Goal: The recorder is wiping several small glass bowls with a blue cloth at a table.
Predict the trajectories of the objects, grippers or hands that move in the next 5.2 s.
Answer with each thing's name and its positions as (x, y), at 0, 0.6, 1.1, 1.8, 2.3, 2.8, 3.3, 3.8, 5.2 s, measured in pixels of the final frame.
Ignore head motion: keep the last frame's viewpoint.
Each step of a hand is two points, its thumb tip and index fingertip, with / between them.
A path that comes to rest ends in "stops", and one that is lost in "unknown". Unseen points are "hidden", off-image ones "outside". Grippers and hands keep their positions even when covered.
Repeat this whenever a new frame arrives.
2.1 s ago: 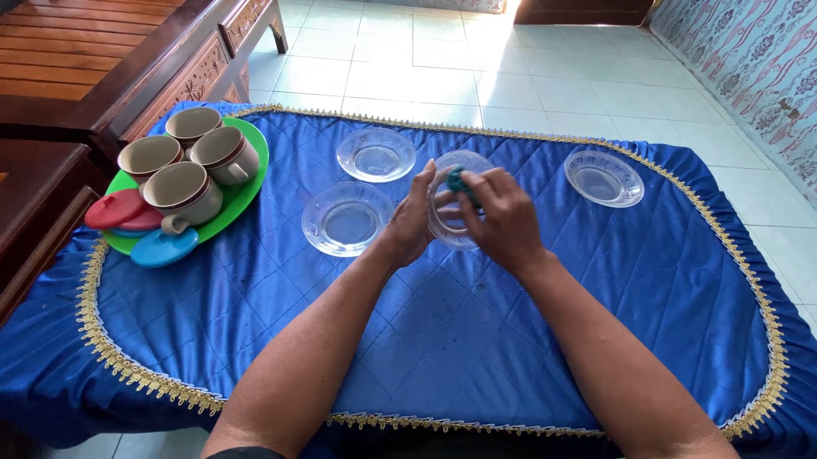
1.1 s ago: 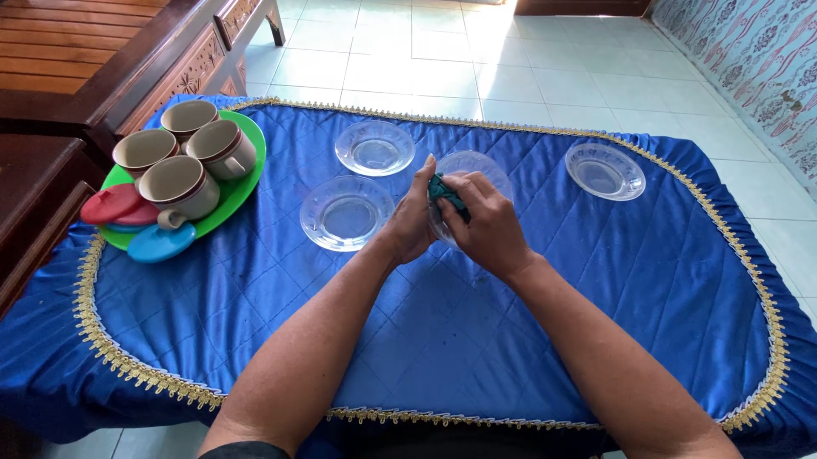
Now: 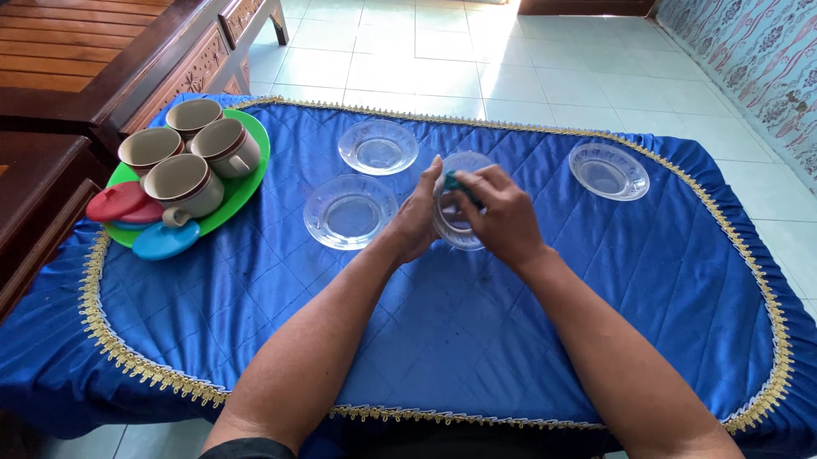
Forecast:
small clear glass bowl: (466, 200) (448, 175) (461, 190) (457, 175) (465, 186) (460, 207) (460, 213) (451, 190) (460, 190)
crumpled teal cloth: (460, 186) (460, 196) (476, 177) (480, 176) (494, 176) (481, 183) (472, 189) (445, 195) (469, 180)
left hand: (433, 158)/(474, 181) (409, 149)/(438, 153) (421, 153)/(457, 162) (419, 150)/(451, 152) (414, 142)/(447, 158) (424, 151)/(463, 188) (431, 158)/(471, 196) (415, 151)/(451, 166) (424, 151)/(461, 165)
right hand: (458, 196)/(457, 175) (455, 206)/(457, 187) (474, 186)/(479, 167) (476, 183)/(480, 163) (485, 181)/(485, 171) (474, 188)/(479, 173) (464, 194)/(468, 177) (453, 207)/(449, 189) (466, 189)/(472, 172)

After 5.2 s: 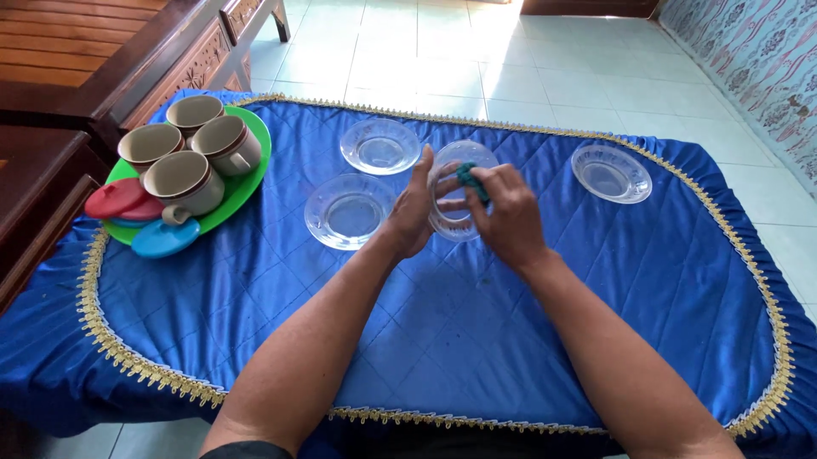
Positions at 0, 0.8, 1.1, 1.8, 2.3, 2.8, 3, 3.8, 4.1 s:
small clear glass bowl: (462, 190) (468, 194) (468, 198) (448, 173) (463, 191) (454, 182) (462, 193) (470, 196) (450, 172)
crumpled teal cloth: (471, 180) (445, 194) (462, 183) (452, 203) (442, 198) (471, 193) (474, 183) (483, 176) (454, 203)
left hand: (426, 150)/(463, 164) (429, 154)/(471, 167) (443, 158)/(476, 171) (412, 146)/(433, 147) (433, 159)/(466, 165) (417, 148)/(444, 153) (430, 157)/(460, 163) (444, 161)/(469, 169) (422, 149)/(433, 144)
right hand: (468, 189)/(475, 172) (448, 207)/(446, 186) (467, 194)/(466, 173) (454, 214)/(453, 198) (442, 212)/(440, 191) (469, 202)/(471, 187) (474, 190)/(476, 173) (483, 184)/(486, 168) (450, 213)/(457, 204)

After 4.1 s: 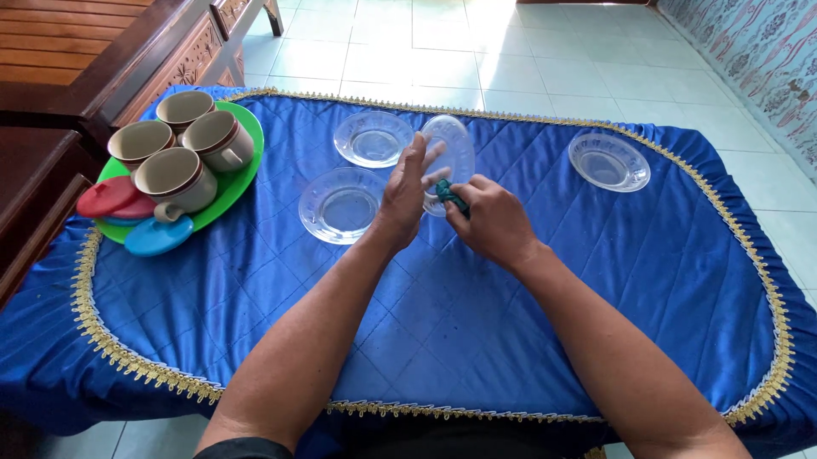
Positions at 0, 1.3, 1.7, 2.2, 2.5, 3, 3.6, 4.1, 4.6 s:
small clear glass bowl: (446, 164) (458, 170) (450, 167) (458, 197) (459, 193) (460, 195) (459, 187) (458, 186) (451, 182)
crumpled teal cloth: (449, 195) (478, 165) (480, 171) (483, 175) (479, 171) (457, 179) (449, 182) (478, 167) (451, 186)
left hand: (415, 141)/(427, 136) (423, 141)/(453, 143) (397, 131)/(428, 135) (427, 142)/(458, 172) (433, 150)/(461, 167) (431, 151)/(460, 165) (427, 150)/(456, 157) (435, 155)/(452, 157) (413, 145)/(445, 153)
right hand: (446, 206)/(453, 196) (479, 173)/(484, 157) (472, 176)/(476, 169) (476, 179)/(480, 163) (475, 174)/(482, 159) (458, 188)/(462, 171) (450, 195)/(450, 175) (476, 174)/(485, 161) (449, 197)/(452, 176)

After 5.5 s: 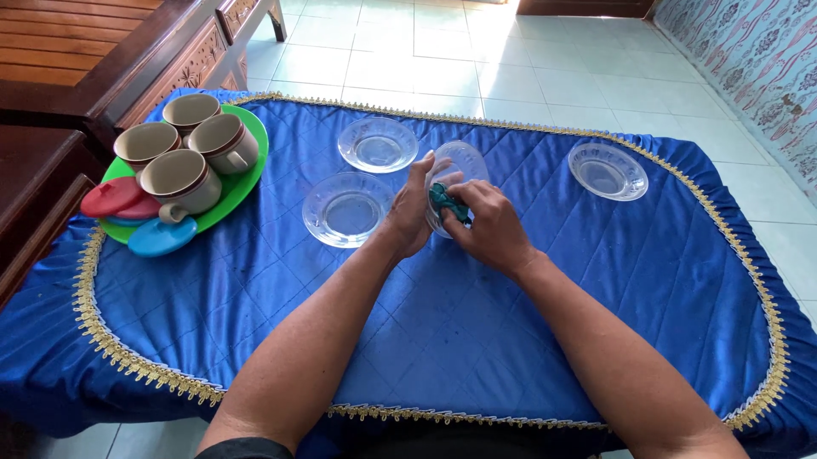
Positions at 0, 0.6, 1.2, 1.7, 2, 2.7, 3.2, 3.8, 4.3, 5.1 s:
small clear glass bowl: (456, 190) (455, 186) (467, 199) (465, 198) (456, 180) (460, 204) (461, 202) (464, 197) (452, 179) (469, 202)
crumpled teal cloth: (447, 200) (469, 192) (475, 180) (458, 187) (477, 185) (482, 188) (468, 188) (483, 178) (464, 198) (472, 180)
left hand: (425, 154)/(453, 161) (428, 155)/(447, 157) (440, 161)/(467, 170) (436, 159)/(468, 172) (420, 151)/(449, 157) (416, 144)/(445, 174) (438, 167)/(465, 178) (441, 166)/(458, 170) (420, 153)/(434, 149) (445, 164)/(474, 172)
right hand: (445, 212)/(451, 195) (466, 199)/(472, 185) (476, 189)/(481, 170) (461, 199)/(462, 178) (475, 189)/(482, 176) (480, 194)/(484, 180) (469, 196)/(471, 180) (485, 185)/(489, 170) (465, 208)/(467, 194) (475, 187)/(477, 172)

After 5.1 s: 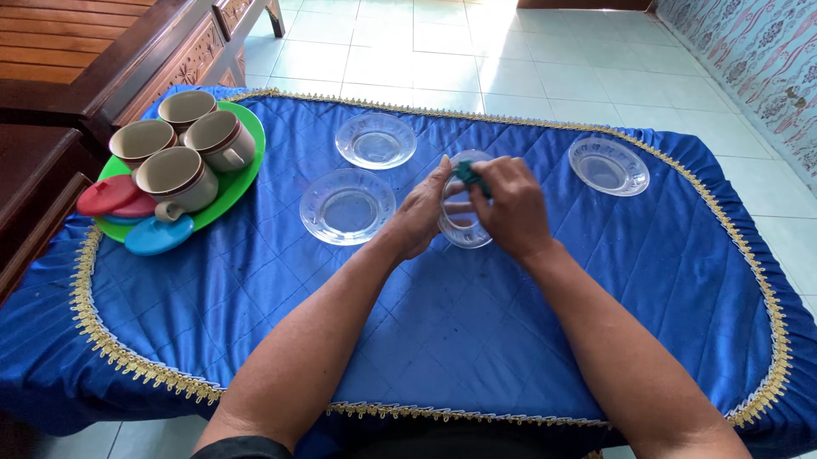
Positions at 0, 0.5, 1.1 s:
small clear glass bowl: (467, 199) (458, 180) (459, 212)
left hand: (443, 161)/(473, 168) (424, 147)/(435, 141) (434, 159)/(460, 193)

